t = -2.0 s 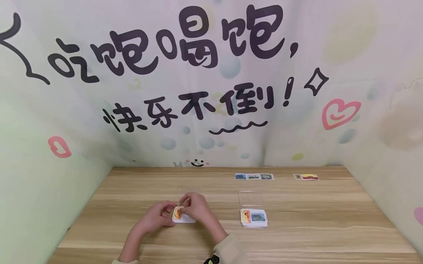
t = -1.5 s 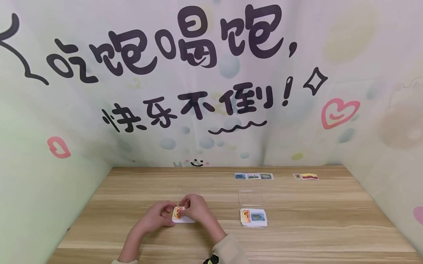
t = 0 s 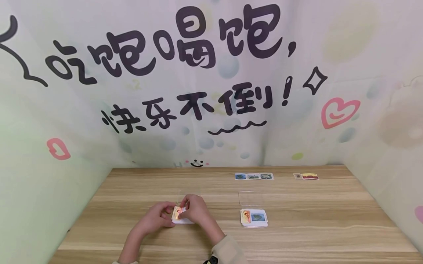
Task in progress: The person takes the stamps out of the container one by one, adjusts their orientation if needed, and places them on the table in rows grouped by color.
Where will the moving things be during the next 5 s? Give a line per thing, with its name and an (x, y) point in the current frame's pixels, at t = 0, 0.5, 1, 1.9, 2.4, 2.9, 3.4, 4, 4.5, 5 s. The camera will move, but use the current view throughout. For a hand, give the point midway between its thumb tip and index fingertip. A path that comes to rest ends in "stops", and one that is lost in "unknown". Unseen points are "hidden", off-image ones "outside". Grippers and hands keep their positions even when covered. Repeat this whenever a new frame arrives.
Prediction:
orange and yellow stamp: (177, 213) (177, 212) (178, 211) (179, 210) (180, 210) (180, 209) (180, 209) (182, 208) (186, 204) (188, 202)
right hand: (180, 213) (181, 211) (183, 209) (181, 208) (183, 207) (183, 206) (183, 207) (186, 205) (189, 201) (192, 199)

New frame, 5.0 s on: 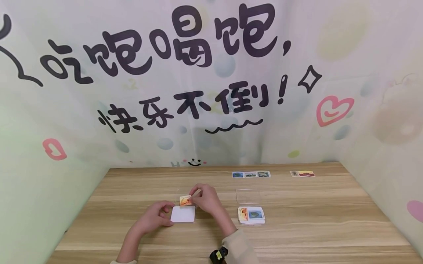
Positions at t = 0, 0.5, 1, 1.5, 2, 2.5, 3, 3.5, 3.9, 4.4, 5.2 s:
orange and yellow stamp: (186, 200) (188, 198) (189, 196) (191, 195) (190, 194) (192, 192) (197, 193) (201, 192) (205, 192) (208, 192) (213, 191)
right hand: (190, 198) (192, 195) (193, 194) (195, 193) (194, 192) (196, 190) (201, 190) (204, 191) (208, 190) (211, 190) (217, 189)

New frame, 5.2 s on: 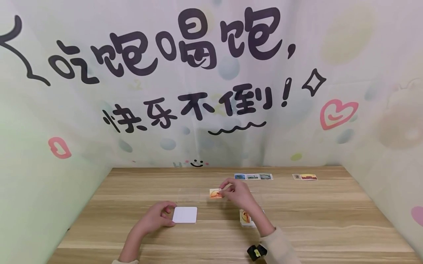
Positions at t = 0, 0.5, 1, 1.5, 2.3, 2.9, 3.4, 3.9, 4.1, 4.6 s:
orange and yellow stamp: (215, 193) (219, 194) (222, 193) (226, 193) (232, 192) (233, 192) (236, 190) (242, 187) (244, 187) (247, 184)
right hand: (219, 191) (223, 191) (226, 190) (230, 191) (236, 191) (237, 190) (240, 188) (245, 186) (247, 185) (250, 183)

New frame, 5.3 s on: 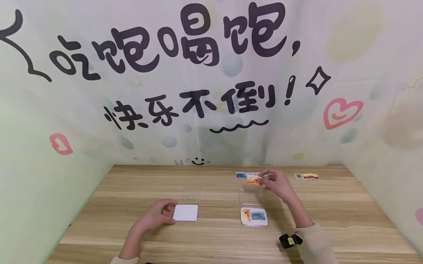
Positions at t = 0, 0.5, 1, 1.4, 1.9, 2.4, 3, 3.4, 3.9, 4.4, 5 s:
orange and yellow stamp: (254, 180) (258, 178) (265, 176) (270, 175) (276, 175) (279, 175) (280, 174) (282, 174) (284, 173) (287, 174) (288, 175)
right hand: (258, 179) (262, 177) (268, 176) (274, 174) (281, 174) (283, 174) (285, 173) (287, 173) (288, 173) (289, 173) (293, 174)

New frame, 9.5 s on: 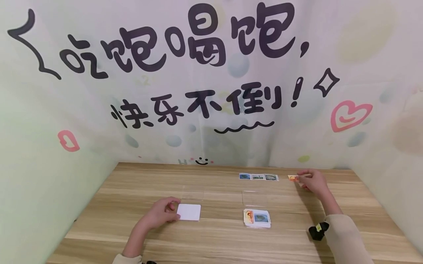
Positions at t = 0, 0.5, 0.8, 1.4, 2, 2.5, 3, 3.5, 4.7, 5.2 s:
left hand: (180, 210) (185, 207) (189, 205) (197, 202) (205, 202) (212, 202) (217, 202) (223, 205) (234, 209) (240, 213)
right hand: (297, 176) (296, 176) (293, 177) (287, 179) (282, 185) (278, 190) (275, 193) (272, 197) (266, 207) (264, 210)

